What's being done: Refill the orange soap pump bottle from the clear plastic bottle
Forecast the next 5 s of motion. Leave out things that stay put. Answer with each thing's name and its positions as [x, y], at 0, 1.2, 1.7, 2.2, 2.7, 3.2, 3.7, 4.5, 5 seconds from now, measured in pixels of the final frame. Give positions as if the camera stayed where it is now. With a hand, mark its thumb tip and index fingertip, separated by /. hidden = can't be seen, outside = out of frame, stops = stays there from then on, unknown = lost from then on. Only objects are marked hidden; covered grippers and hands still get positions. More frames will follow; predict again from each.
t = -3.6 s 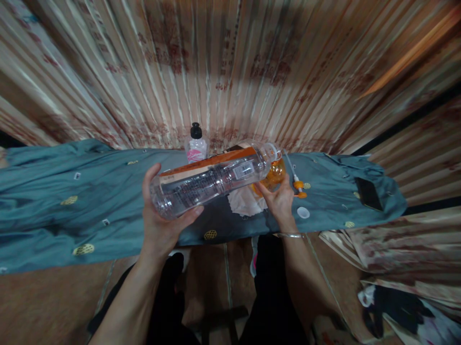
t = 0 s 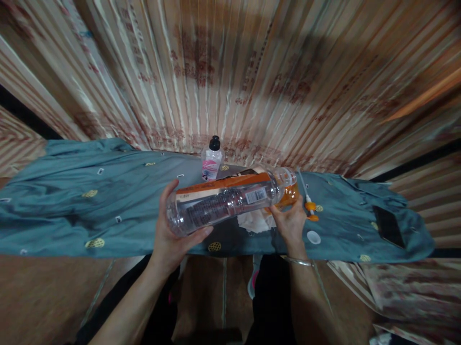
left hand: [214, 225]/[178, 180] [213, 226]/[182, 189] stops

